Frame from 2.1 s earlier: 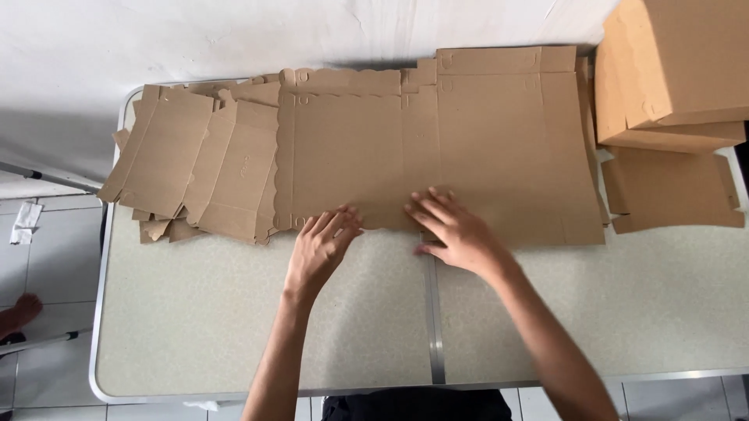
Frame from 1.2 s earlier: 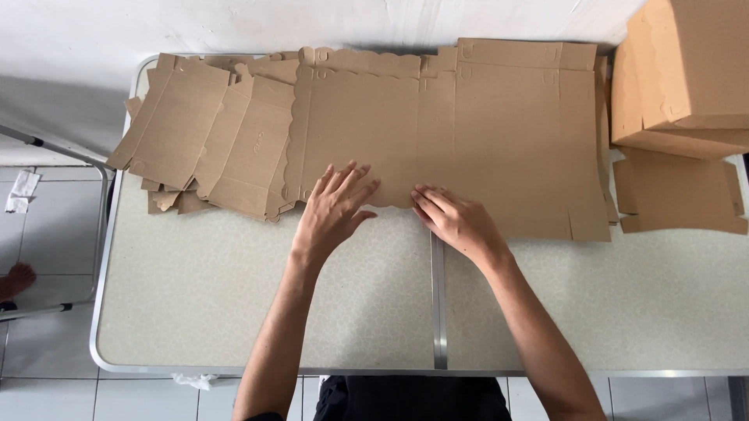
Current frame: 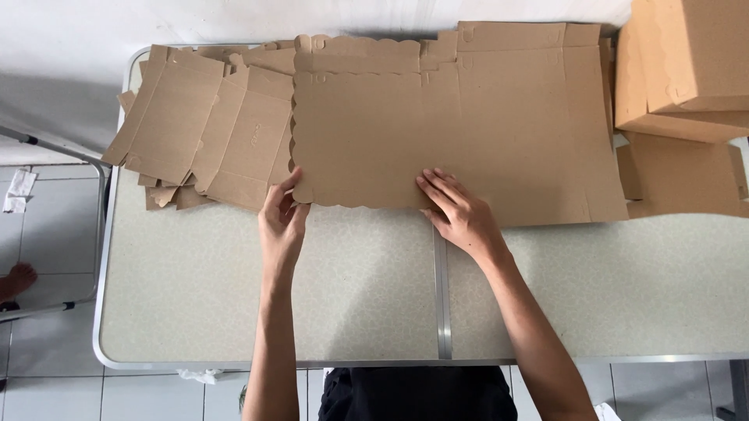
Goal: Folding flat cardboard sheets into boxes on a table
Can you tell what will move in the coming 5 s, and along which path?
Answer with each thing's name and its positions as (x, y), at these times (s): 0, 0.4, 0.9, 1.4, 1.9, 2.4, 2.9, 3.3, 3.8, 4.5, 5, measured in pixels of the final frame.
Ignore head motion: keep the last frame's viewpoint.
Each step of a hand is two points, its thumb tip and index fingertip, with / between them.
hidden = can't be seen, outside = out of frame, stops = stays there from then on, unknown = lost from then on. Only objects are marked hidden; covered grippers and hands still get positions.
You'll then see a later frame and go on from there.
large scalloped cardboard sheet: (459, 133) (470, 121) (465, 124) (451, 141) (458, 129) stops
small cardboard box blank: (206, 125) (206, 125) (206, 125) (206, 125) (206, 125) (206, 125) (206, 125) (204, 130) (203, 130) (245, 203) (367, 299)
left hand: (307, 206)/(298, 171) (314, 182)/(307, 161) (311, 178)/(305, 161) (304, 181)/(284, 158) (316, 173)/(292, 150) (313, 182)/(290, 151) (284, 216)/(260, 195) (279, 219)/(259, 193) (282, 217)/(269, 182) (336, 230)/(345, 221) (445, 387)/(434, 366)
right hand: (424, 210)/(417, 182) (449, 180)/(443, 167) (443, 182)/(438, 172) (452, 229)/(447, 200) (483, 197)/(479, 187) (446, 225)/(445, 196) (436, 212)/(436, 196) (439, 214)/(436, 196) (439, 216)/(435, 196) (432, 217)/(430, 195) (450, 236)/(451, 234)

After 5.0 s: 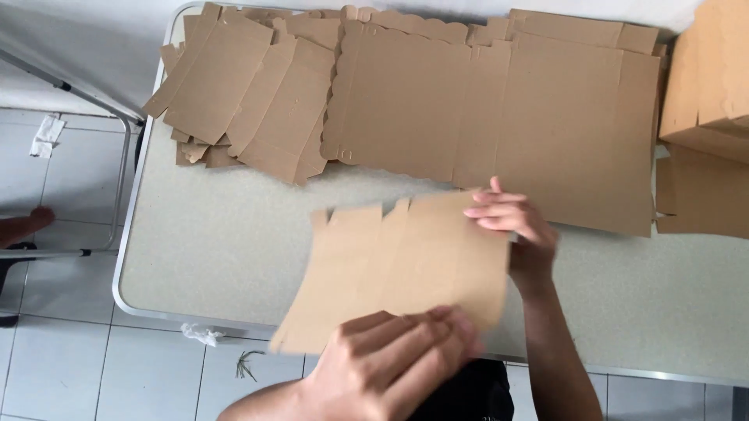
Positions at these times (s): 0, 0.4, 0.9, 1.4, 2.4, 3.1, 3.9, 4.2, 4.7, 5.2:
small cardboard box blank: (398, 269) (420, 148) (429, 143) (446, 127) (445, 174) (425, 178) (416, 148) (411, 164) stops
left hand: (478, 359)/(469, 336) (382, 191)/(367, 159) (341, 159)/(310, 130) (387, 216)/(385, 194) (368, 210)/(348, 176) (336, 195)/(308, 166) (439, 217)/(442, 211) (440, 216)/(439, 219) (430, 202)/(441, 189) (441, 203)/(449, 196)
right hand: (483, 219)/(483, 218) (533, 182)/(537, 161) (449, 237)/(472, 181) (499, 209)/(492, 196) (488, 255)/(490, 235) (491, 248)/(477, 224) (466, 227)/(464, 208) (468, 225)/(464, 217) (462, 206)/(469, 186) (470, 224)/(463, 211)

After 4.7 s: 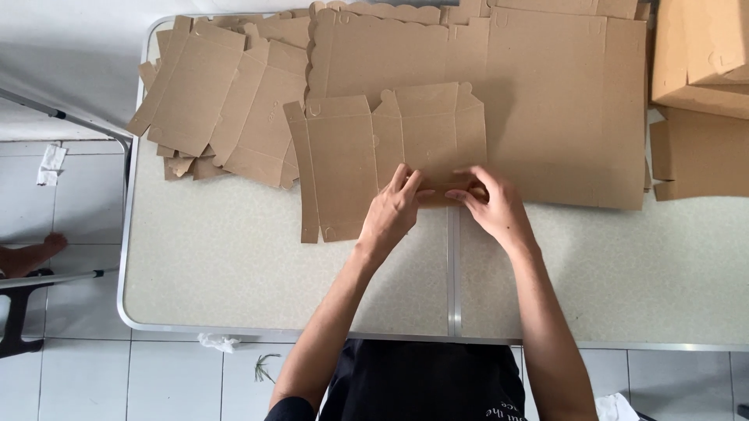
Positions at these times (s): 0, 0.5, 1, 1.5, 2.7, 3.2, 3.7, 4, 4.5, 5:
small cardboard box blank: (389, 159) (389, 157) (388, 157) (396, 166) (421, 215) (426, 219) (432, 217) (440, 232) (430, 248) (431, 255)
left hand: (416, 194)/(426, 180) (428, 194)/(436, 187) (441, 210)/(435, 179) (443, 236)/(448, 234) (443, 165)/(452, 116) (437, 147)/(426, 125) (453, 113)/(444, 95) (436, 150)/(431, 134) (422, 166)/(415, 168) (411, 205)/(423, 186)
right hand: (449, 195)/(455, 174) (460, 213)/(451, 200) (455, 219)/(453, 193) (483, 214)/(504, 183) (497, 194)/(505, 170) (498, 187)/(488, 163) (509, 148)/(508, 126) (480, 162)/(473, 132) (456, 178)/(453, 159) (437, 221)/(437, 185)

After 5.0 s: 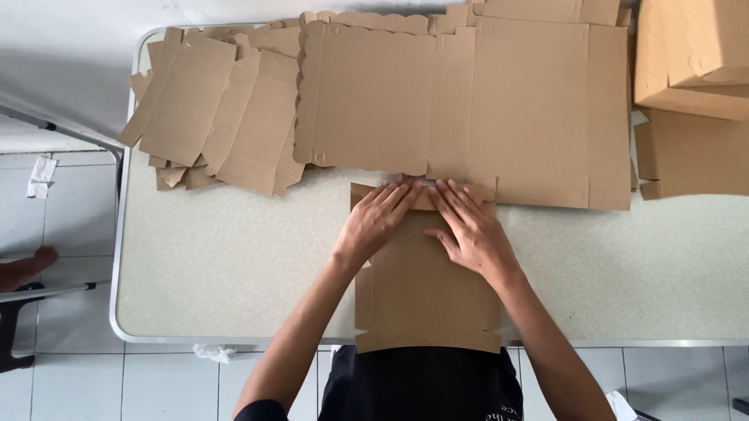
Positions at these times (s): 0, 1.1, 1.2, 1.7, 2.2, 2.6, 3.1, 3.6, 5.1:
small cardboard box blank: (426, 260) (429, 240) (431, 233) (440, 229) (443, 227) (442, 229) (439, 222) (417, 232) (411, 234)
left hand: (404, 211)/(417, 192) (387, 196)/(374, 187) (390, 192)/(377, 184) (391, 195)/(388, 168) (428, 221)/(424, 186) (432, 226)/(421, 189) (379, 197)/(373, 165) (383, 180)/(349, 159) (431, 184)/(428, 163)
right hand: (431, 226)/(429, 190) (478, 166)/(490, 159) (472, 155)/(482, 135) (404, 192)/(401, 157) (415, 183)/(406, 157) (417, 187)/(402, 164) (472, 204)/(481, 166) (480, 174)/(507, 134) (448, 189)/(454, 160)

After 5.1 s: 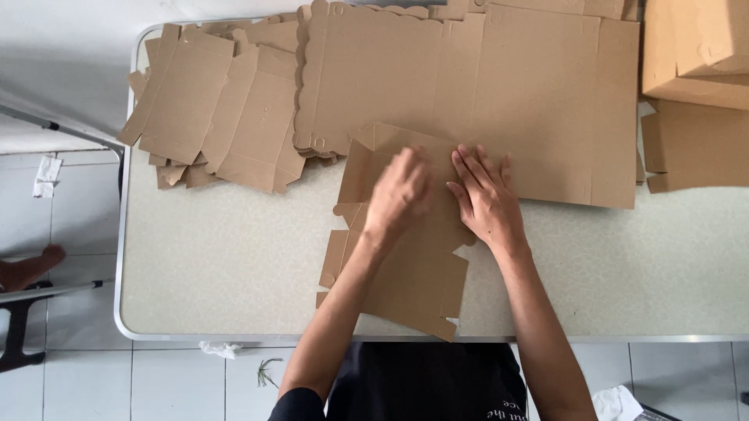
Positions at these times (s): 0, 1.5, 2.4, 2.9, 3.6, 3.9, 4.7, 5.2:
small cardboard box blank: (410, 232) (408, 231) (410, 226) (414, 198) (429, 228) (422, 258) (422, 213) (414, 207)
left hand: (429, 181)/(426, 160) (381, 170)/(395, 132) (359, 142)/(342, 115) (348, 185)/(345, 176) (378, 217)/(378, 204) (385, 228)/(391, 213) (376, 194)/(347, 178) (437, 232)/(438, 191)
right hand: (447, 186)/(452, 156) (446, 187)/(456, 150) (478, 197)/(534, 157) (482, 205)/(517, 168) (475, 214)/(481, 202) (483, 234)/(458, 221) (471, 209)/(502, 159) (448, 212)/(493, 162)

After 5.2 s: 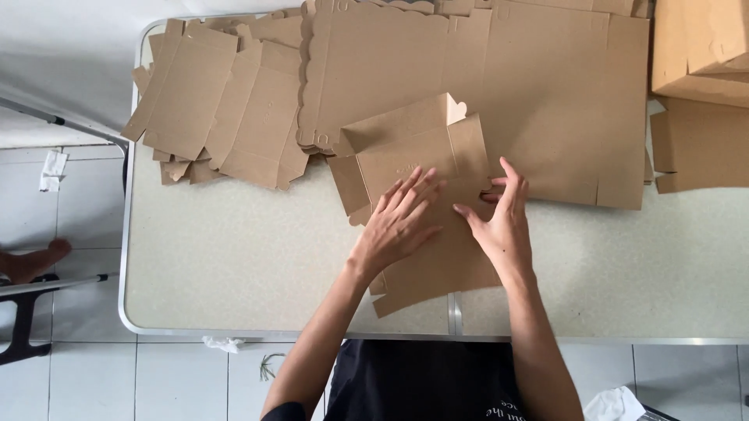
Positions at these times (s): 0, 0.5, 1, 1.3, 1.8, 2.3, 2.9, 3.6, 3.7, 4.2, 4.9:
small cardboard box blank: (419, 203) (404, 216) (402, 217) (399, 216) (423, 178) (427, 175) (428, 180) (440, 205) (442, 207) (434, 158) (441, 170)
left hand: (442, 229)/(445, 188) (435, 231)/(442, 169) (400, 226)/(403, 207) (342, 234)/(308, 227) (378, 203)/(330, 170) (380, 186)/(363, 160) (394, 194)/(390, 174) (349, 198)/(377, 186) (357, 215)/(382, 192) (381, 208)/(365, 213) (417, 208)/(383, 179)
right hand: (454, 209)/(501, 159) (435, 222)/(440, 201) (429, 225)/(430, 215) (439, 211)/(437, 200) (483, 175)/(489, 163) (467, 204)/(446, 176) (470, 202)/(445, 179) (515, 217)/(482, 191) (499, 216)/(476, 201) (472, 181)/(509, 166) (497, 176)/(514, 163)

